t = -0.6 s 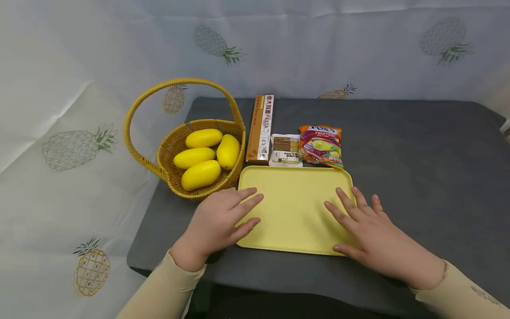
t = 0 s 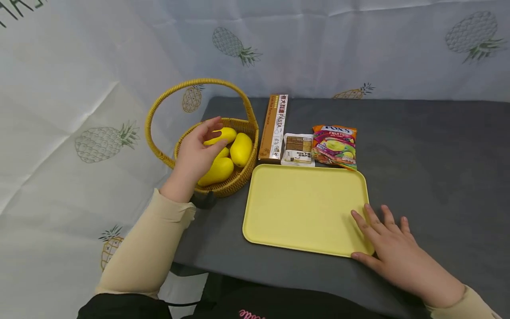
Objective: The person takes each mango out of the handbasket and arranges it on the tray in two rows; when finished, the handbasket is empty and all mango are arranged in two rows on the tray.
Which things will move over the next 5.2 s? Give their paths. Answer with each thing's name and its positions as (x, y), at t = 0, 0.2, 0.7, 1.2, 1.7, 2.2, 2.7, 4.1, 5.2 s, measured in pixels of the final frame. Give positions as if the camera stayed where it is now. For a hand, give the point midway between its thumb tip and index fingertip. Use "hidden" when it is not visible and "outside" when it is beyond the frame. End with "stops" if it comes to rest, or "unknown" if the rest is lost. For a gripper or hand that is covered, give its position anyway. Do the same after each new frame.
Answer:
yellow mango: (241, 150) (241, 150) (241, 150) (243, 149) (242, 143) (240, 137) (245, 136) (324, 181) (339, 188)
left hand: (224, 129) (228, 128) (235, 134) (243, 140) (240, 136) (235, 129) (236, 133) (322, 179) (338, 185)

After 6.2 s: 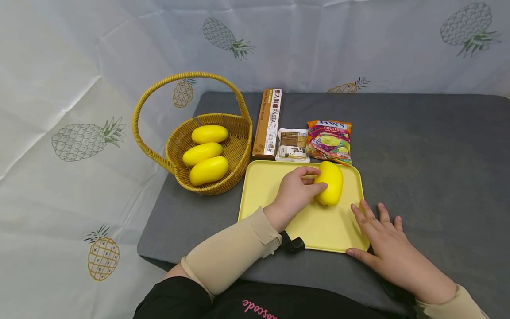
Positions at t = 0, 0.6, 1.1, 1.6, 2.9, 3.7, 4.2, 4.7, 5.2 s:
yellow mango: (209, 170) (209, 170) (209, 170) hidden (210, 170) (214, 168) (216, 168) (213, 162) (213, 154)
left hand: (327, 180) (318, 173) (290, 168) (233, 164) (210, 158) (215, 161) (216, 162) (212, 158) (209, 150)

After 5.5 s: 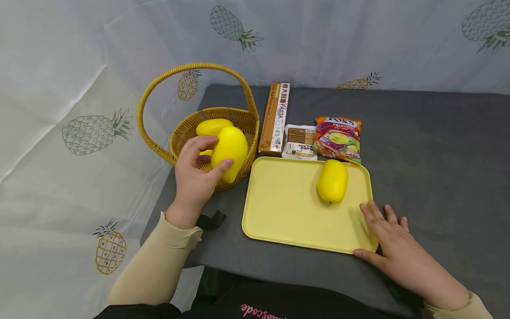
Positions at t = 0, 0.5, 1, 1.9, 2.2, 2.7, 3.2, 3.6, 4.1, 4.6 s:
yellow mango: (229, 154) (253, 164) (272, 169) (281, 174) stops
left hand: (223, 151) (249, 161) (268, 164) (280, 165) (280, 164) (281, 162) (280, 163) stops

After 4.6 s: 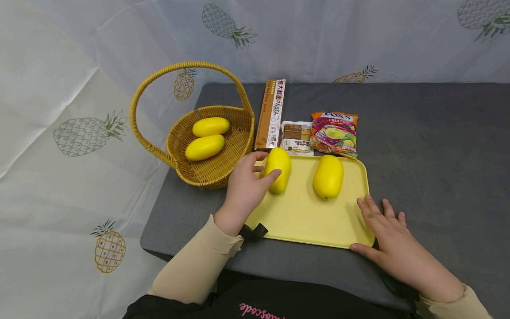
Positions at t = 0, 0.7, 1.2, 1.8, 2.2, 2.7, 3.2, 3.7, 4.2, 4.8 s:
yellow mango: (205, 147) (205, 147) (205, 147) (205, 147) (205, 147) (205, 147) (208, 151) (209, 153) (211, 151) (216, 129)
left hand: (273, 163) (258, 156) (231, 137) (216, 120) (216, 123) (212, 130) (212, 137) (215, 141) (215, 138) (216, 115)

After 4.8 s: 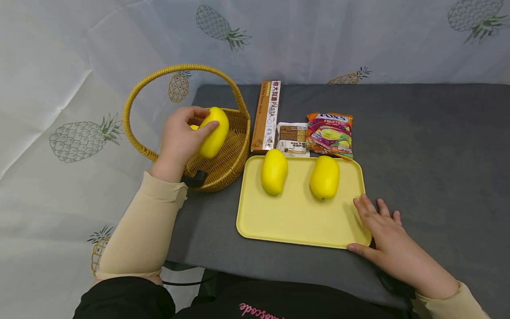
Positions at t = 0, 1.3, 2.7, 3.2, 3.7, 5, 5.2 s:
yellow mango: (213, 133) (266, 167) (302, 203) (303, 206) (301, 209) stops
left hand: (212, 117) (256, 154) (301, 193) (302, 196) (302, 198) (296, 202) (295, 203)

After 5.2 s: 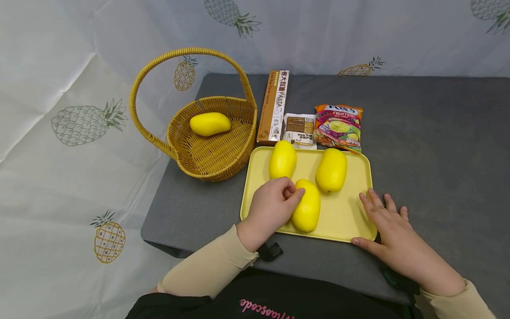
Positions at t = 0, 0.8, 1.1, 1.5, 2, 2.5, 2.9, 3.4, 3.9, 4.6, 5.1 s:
left hand: (300, 196) (286, 184) (275, 172) (255, 149) (228, 115) (219, 108) (215, 102) (215, 106) (214, 106) (215, 110) (217, 114)

